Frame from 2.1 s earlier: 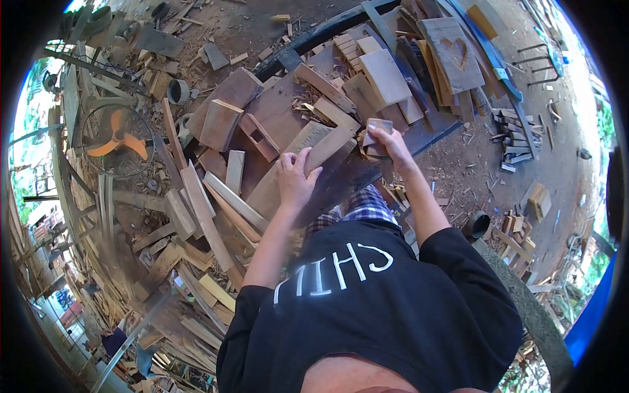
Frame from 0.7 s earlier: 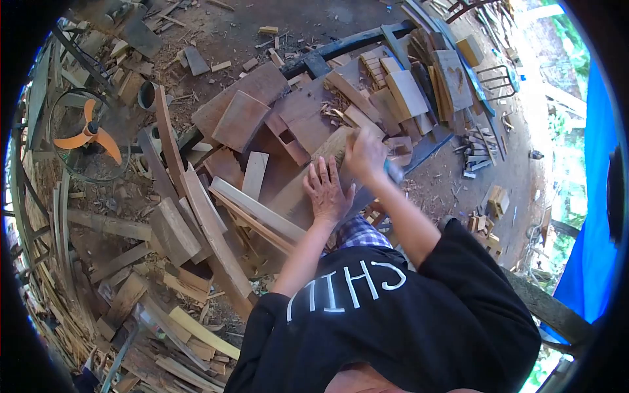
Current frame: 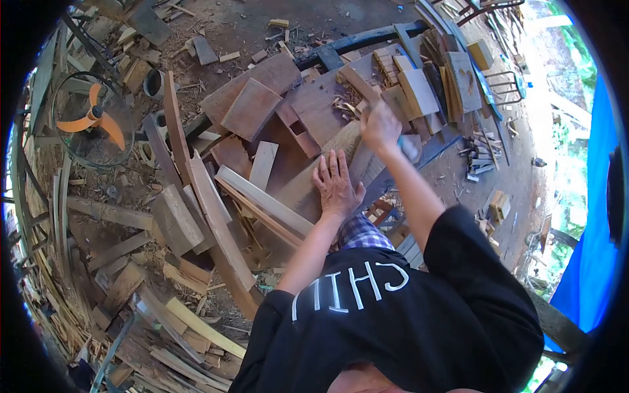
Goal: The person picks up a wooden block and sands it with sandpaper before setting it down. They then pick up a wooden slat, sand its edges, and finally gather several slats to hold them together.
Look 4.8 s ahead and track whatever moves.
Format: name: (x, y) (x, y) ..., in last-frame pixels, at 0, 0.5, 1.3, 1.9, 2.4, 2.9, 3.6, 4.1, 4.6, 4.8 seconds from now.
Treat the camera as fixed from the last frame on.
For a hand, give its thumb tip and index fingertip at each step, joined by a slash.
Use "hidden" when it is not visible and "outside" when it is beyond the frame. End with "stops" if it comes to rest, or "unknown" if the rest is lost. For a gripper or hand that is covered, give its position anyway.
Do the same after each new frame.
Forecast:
sanding block wrapped in sandpaper: (386, 131) (376, 169) (379, 164) (387, 147) (383, 160) (393, 121) (384, 171) (393, 134) (393, 137) (388, 157)
short flat wooden slat: hidden hidden (359, 160) (360, 164) (356, 162) (364, 156) (366, 149) (361, 162) stops
right hand: (363, 114)/(377, 109) (353, 150)/(365, 143) (355, 144)/(368, 137) (362, 132)/(374, 128) (357, 151)/(366, 144) (369, 109)/(381, 106) (361, 161)/(372, 153) (372, 120)/(383, 117) (370, 123)/(380, 119) (364, 145)/(375, 138)

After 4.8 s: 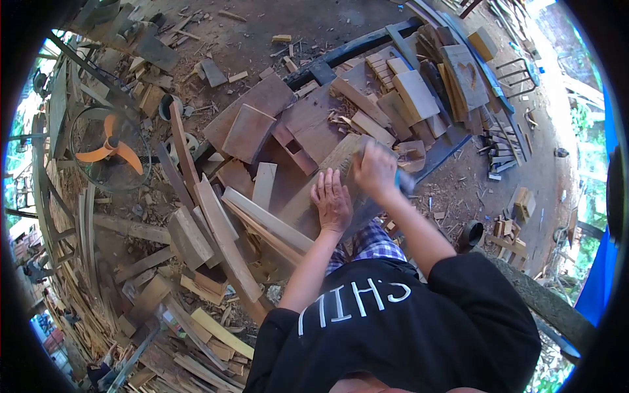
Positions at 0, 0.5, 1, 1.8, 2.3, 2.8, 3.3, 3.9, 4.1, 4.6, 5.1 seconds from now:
sanding block wrapped in sandpaper: (383, 169) (389, 137) (382, 162) (376, 177) (376, 163) (382, 134) (377, 182) (382, 187) (393, 144) (406, 121) (394, 141)
short flat wooden slat: (354, 174) (354, 175) (354, 176) (355, 169) (351, 176) (355, 175) (355, 167) (358, 167) (352, 159) (359, 164) (362, 176)
right hand: (357, 158)/(368, 150) (363, 128)/(374, 121) (356, 150)/(366, 144) (350, 161)/(359, 152) (348, 162)/(355, 152) (354, 127)/(365, 121) (348, 174)/(360, 167) (358, 175)/(369, 168) (366, 130)/(380, 127) (376, 112)/(388, 106) (365, 137)/(375, 128)

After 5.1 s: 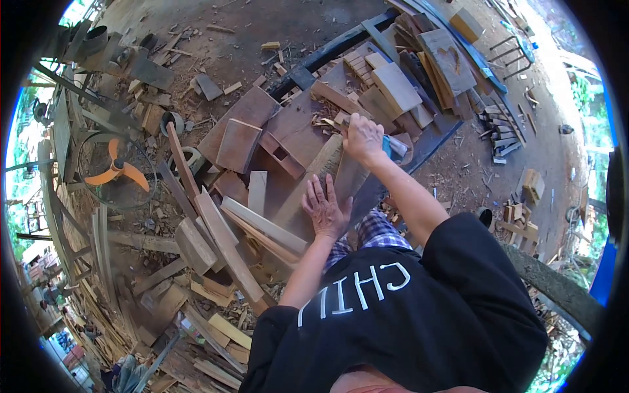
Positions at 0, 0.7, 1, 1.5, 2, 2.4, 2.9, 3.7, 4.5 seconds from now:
sanding block wrapped in sandpaper: (374, 138) (367, 148) (364, 176) (367, 140) (368, 154) (367, 163) (365, 173) (380, 119) (379, 159)
right hand: (344, 136)/(353, 126) (339, 140)/(348, 134) (337, 167)/(347, 159) (338, 141)/(349, 133) (339, 143)/(349, 137) (339, 155)/(349, 149) (339, 169)/(346, 162) (363, 112)/(373, 109) (376, 142)/(368, 142)

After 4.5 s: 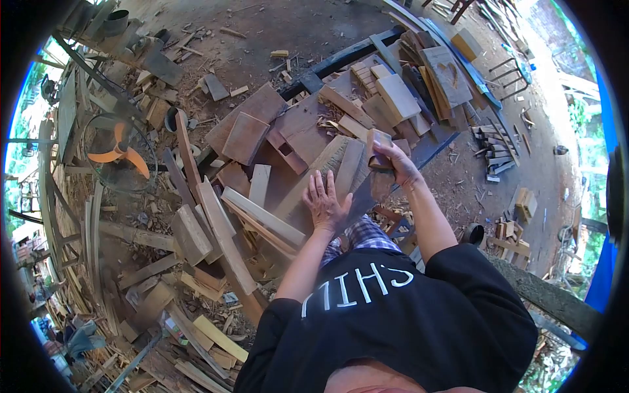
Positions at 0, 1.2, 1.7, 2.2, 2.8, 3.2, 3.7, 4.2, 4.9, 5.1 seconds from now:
sanding block wrapped in sandpaper: (380, 155) (368, 159) (369, 137) (363, 171) (370, 139) (368, 140) (366, 171) (367, 155) (366, 176) (384, 120)
right hand: (378, 139)/(371, 141) (344, 148)/(355, 138) (345, 125)/(355, 121) (342, 161)/(350, 152) (345, 129)/(354, 118) (345, 127)/(355, 121) (343, 159)/(352, 148) (345, 142)/(352, 131) (346, 164)/(354, 153) (373, 120)/(383, 113)

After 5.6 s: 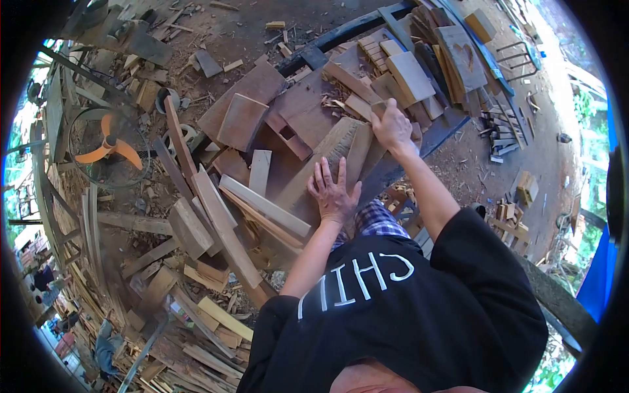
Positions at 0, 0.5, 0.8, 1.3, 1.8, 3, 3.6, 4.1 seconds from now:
sanding block wrapped in sandpaper: (391, 125) (378, 147) (376, 154) (418, 121) (423, 154) (383, 135) (381, 126) (380, 136)
short flat wooden slat: (357, 154) (350, 153) (348, 144) (358, 147) (379, 159) (352, 162) stops
left hand: (357, 184)/(342, 159) (358, 180)/(337, 155) (355, 174)/(333, 152) (358, 175)/(344, 150) (361, 177)/(367, 154) (356, 177)/(342, 152) stops
right hand: (371, 116)/(385, 109) (357, 136)/(371, 131) (351, 144)/(363, 133) (407, 116)/(420, 108) (415, 147)/(421, 144) (356, 124)/(365, 116) (356, 114)/(365, 105) (355, 126)/(362, 117)

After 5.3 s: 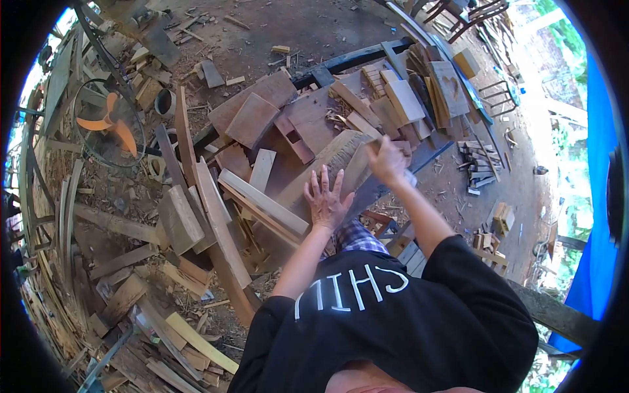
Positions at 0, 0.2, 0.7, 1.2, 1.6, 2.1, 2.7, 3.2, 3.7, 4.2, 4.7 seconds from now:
sanding block wrapped in sandpaper: (389, 163) (378, 172) (382, 143) (374, 168) (371, 171) (379, 150) (373, 175) (381, 143) (380, 154) (396, 131) (403, 145)
right hand: (367, 149)/(383, 144) (353, 160)/(365, 155) (359, 133)/(369, 128) (350, 159)/(360, 151) (346, 167)/(356, 161) (355, 137)/(364, 133) (350, 168)/(359, 161) (359, 134)/(368, 129) (357, 141)/(367, 140) (388, 125)/(398, 123) (397, 135)/(400, 137)

